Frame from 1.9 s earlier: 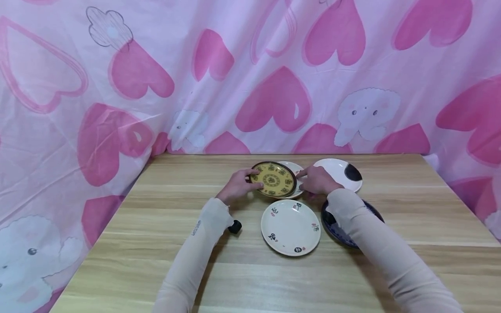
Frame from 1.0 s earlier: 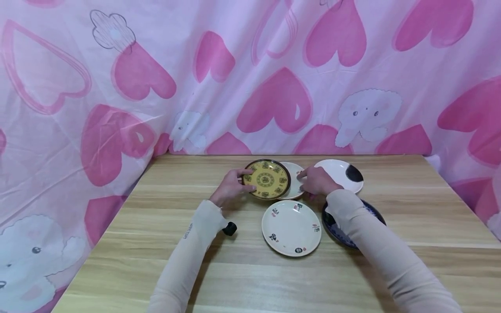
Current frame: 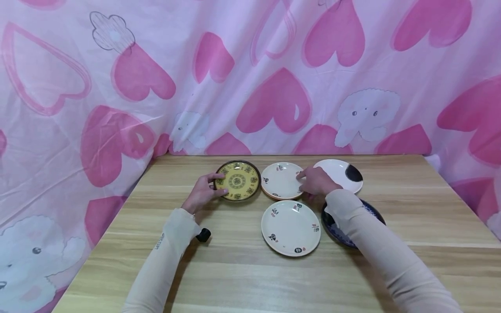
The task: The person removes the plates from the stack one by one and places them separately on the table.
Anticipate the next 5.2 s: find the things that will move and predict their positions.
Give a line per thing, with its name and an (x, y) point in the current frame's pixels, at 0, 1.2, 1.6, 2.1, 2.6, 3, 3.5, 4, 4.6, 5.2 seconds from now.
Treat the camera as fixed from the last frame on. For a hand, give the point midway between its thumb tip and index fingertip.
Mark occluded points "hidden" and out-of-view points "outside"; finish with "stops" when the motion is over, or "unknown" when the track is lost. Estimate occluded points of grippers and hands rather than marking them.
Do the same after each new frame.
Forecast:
left hand: (226, 184) (224, 182) (223, 182) (224, 184) (226, 184) (228, 180) (237, 174) (253, 177) (262, 184) (264, 180)

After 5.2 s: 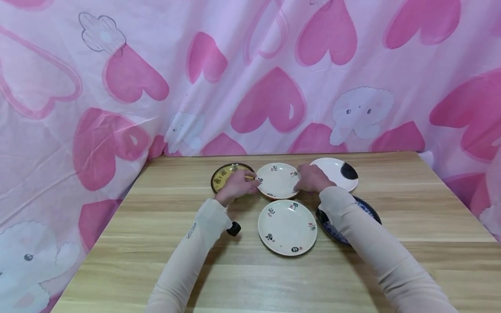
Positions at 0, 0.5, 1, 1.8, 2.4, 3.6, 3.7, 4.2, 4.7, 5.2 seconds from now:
white plate with flower motifs: (279, 180) (278, 180) (278, 181) (277, 182) (277, 182) (275, 179) (274, 178) (271, 178) (265, 179) (259, 182)
left hand: (259, 180) (261, 183) (261, 184) (261, 186) (262, 186) (256, 182) (255, 181) (252, 182) (245, 182) (239, 184)

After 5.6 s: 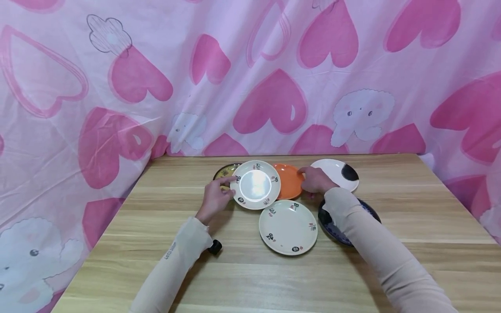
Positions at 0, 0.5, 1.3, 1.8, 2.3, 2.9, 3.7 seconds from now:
white plate with flower motifs: (255, 184) (249, 189) (241, 193) (237, 199) (234, 204) (231, 213) (231, 222)
left hand: (236, 187) (229, 191) (221, 194) (216, 199) (213, 203) (210, 210) (212, 217)

